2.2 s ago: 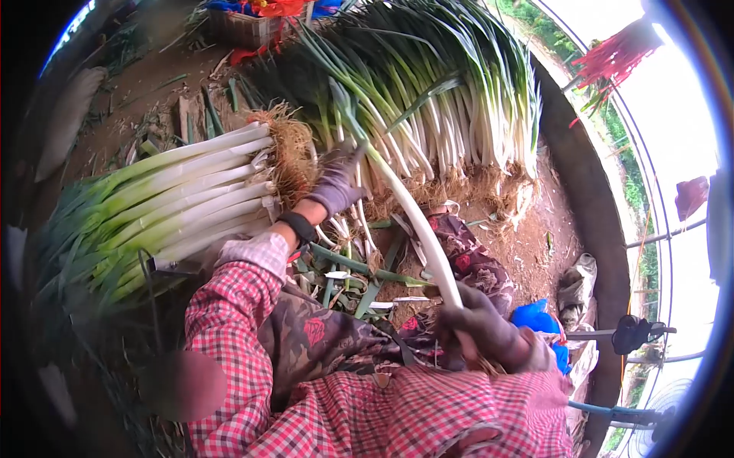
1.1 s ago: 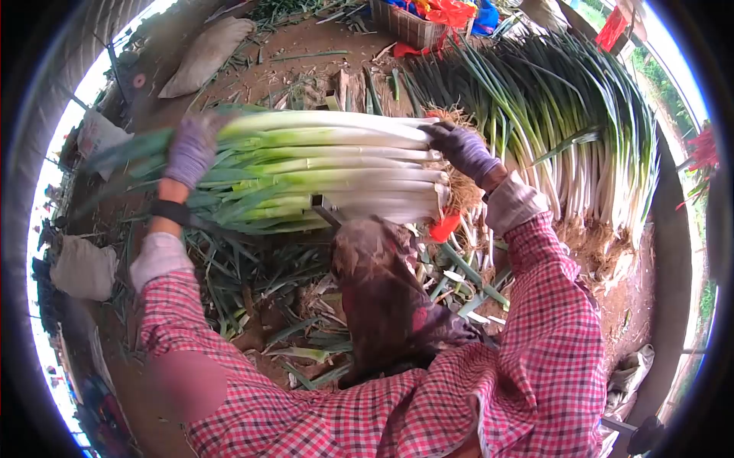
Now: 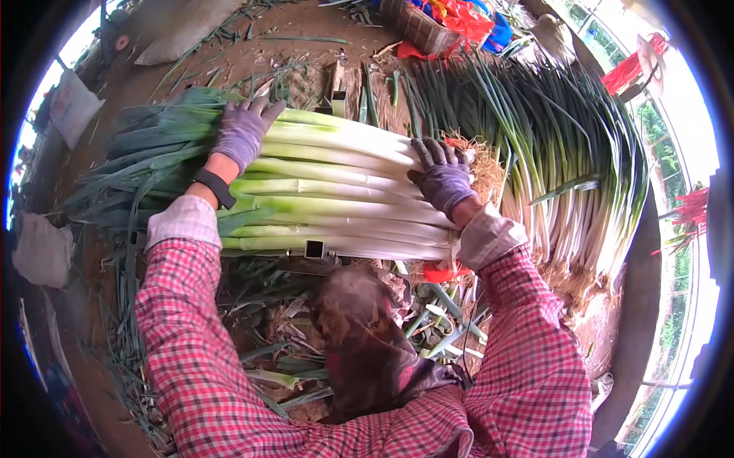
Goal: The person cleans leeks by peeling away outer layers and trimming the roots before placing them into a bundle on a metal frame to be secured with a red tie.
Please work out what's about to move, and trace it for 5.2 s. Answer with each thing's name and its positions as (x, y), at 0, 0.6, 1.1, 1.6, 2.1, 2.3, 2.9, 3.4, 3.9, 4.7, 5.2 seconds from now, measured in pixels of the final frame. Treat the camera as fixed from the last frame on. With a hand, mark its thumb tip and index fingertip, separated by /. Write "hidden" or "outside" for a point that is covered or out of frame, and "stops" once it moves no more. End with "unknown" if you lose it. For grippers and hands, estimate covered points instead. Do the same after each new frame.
small bunch of thin leeks: hidden hidden hidden hidden hidden hidden hidden (499, 221) (499, 221) (483, 209) (477, 201)
left hand: (256, 130)/(277, 103) (245, 148)/(251, 117) (244, 151)/(254, 114) (122, 191)/(120, 169) (130, 175)/(127, 151) (131, 168)/(133, 140) (227, 138)/(243, 126) (549, 301)/(548, 280) (508, 314)/(512, 304) (484, 317)/(491, 308) (492, 312)/(494, 305)
right hand: (412, 175)/(418, 142) (400, 168)/(408, 136) stops

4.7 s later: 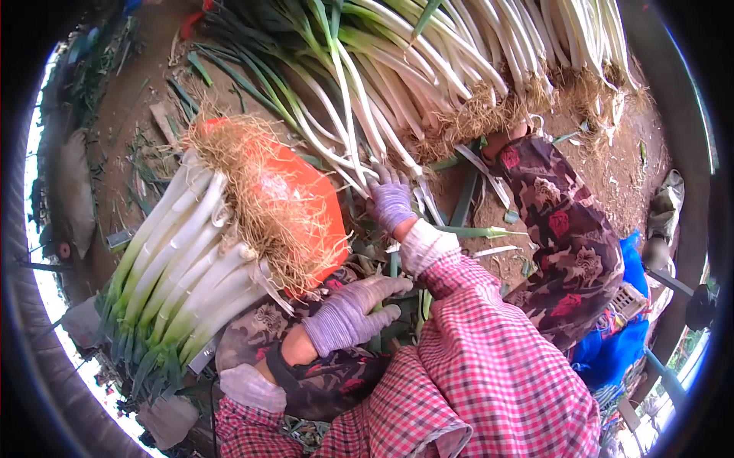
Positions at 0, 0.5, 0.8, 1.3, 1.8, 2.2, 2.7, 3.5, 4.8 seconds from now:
small bunch of thin leeks: (321, 128) (312, 122) (350, 137) (480, 277) outside outside outside hidden hidden
pair of thick leeks: hidden hidden hidden hidden (334, 57) (334, 57) (334, 57) (323, 47) (75, 340)
left hand: (394, 311)/(407, 283) (404, 297)/(413, 272) (406, 246)/(416, 241) (388, 177)/(438, 154) unknown
right hand: (371, 196)/(369, 175) (386, 198)/(388, 178) (453, 211)/(444, 200) (566, 410)/(553, 375) (616, 229)/(613, 197) (493, 28)/(494, 24) (371, 116)/(376, 89) (360, 152)/(356, 146) outside/(492, 438)

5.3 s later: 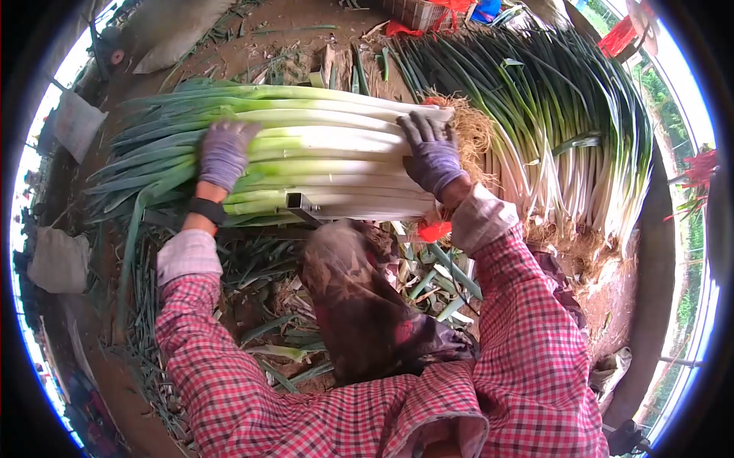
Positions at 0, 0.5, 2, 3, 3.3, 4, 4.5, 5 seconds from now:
pair of thick leeks: (315, 112) (299, 113) hidden hidden hidden hidden hidden hidden
pair of long leeks: hidden hidden (475, 144) (465, 143) (465, 141) (535, 186) (533, 253) (588, 174)
left hand: (235, 136)/(254, 120) (249, 121)/(264, 109) (503, 262)/(511, 254) (474, 267)/(485, 262) (475, 268)/(483, 264) (492, 285)/(501, 277) (514, 254)/(540, 218) (565, 122)/(582, 126)
right hand: (407, 155)/(403, 116) (346, 140)/(358, 101) (465, 211)/(476, 200) (463, 201)/(474, 195) (462, 199)/(472, 195) (564, 238)/(547, 232) (565, 318)/(547, 314) (572, 403)/(565, 383)

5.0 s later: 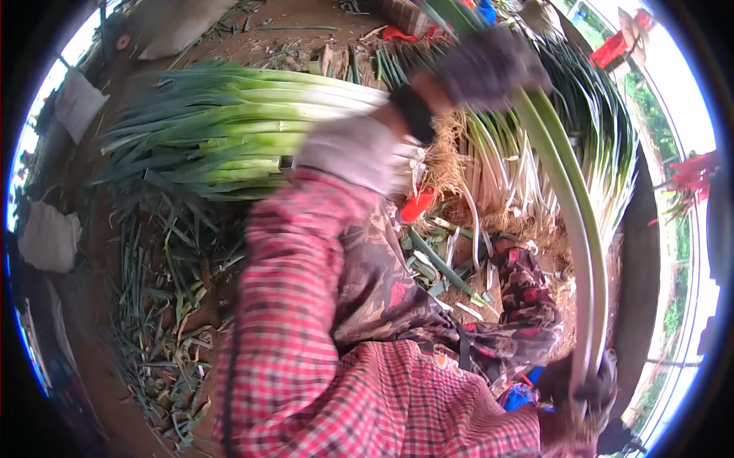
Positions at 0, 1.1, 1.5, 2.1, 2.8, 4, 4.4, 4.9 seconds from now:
pair of long leeks: (548, 137) (292, 106) (296, 107) (308, 106) (318, 107) (327, 98) (335, 102) (331, 109)
left hand: (521, 92)/(537, 93) (235, 123)/(244, 110) (248, 134)/(258, 110) (266, 124)/(274, 99) (263, 128)/(287, 107) (268, 106)/(289, 90) stops
right hand: (557, 359)/(547, 341) (343, 143)/(353, 101) (342, 136)/(357, 99) unknown

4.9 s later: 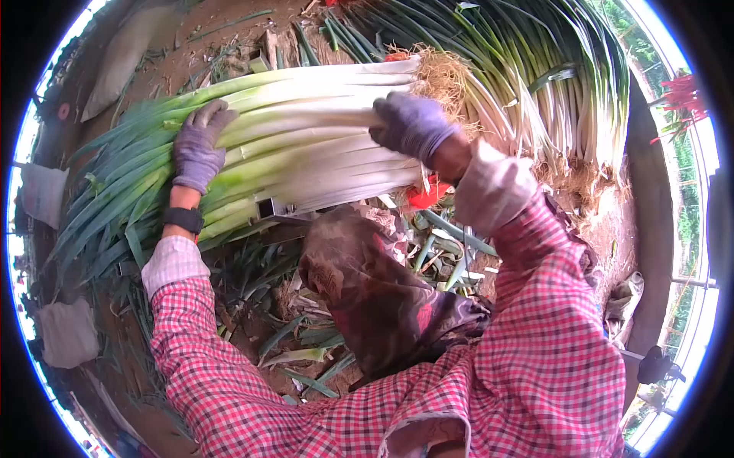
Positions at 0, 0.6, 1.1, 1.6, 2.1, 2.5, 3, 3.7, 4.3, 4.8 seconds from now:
slender curved leek: hidden hidden hidden hidden hidden hidden hidden (491, 144) (473, 112) (445, 88)
left hand: (216, 144)/(234, 112) (221, 155)/(244, 125) (237, 149)/(248, 122) (236, 150)/(246, 127) (235, 150)/(244, 129) (239, 149)/(248, 128) (235, 150)/(245, 131) (249, 141)/(255, 123) (498, 235)/(505, 224) (466, 241)/(468, 232)
right hand: (373, 126)/(383, 111) (342, 117)/(345, 84) (308, 125)/(311, 81) (314, 128)/(310, 86) (439, 31)/(443, 32) (381, 45)/(384, 35) (322, 99)/(330, 66) (469, 233)/(466, 224) (466, 188)/(466, 191) (430, 155)/(437, 142)

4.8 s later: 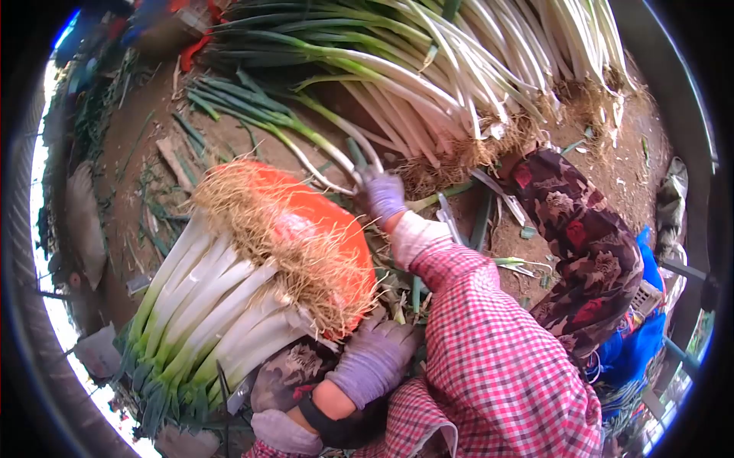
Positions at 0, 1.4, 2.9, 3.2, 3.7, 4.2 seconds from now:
thick leek: hidden (368, 86) (478, 330) (499, 355) (508, 445) (174, 405)
left hand: (410, 358)/(414, 338) (424, 337)/(427, 321) (421, 378)/(430, 383) (431, 383)/(469, 358) outside (177, 434)/(152, 426)
right hand: (365, 190)/(364, 170) (411, 136)/(414, 115) (585, 430)/(578, 427) outside/(581, 440) outside (255, 411)/(215, 423)

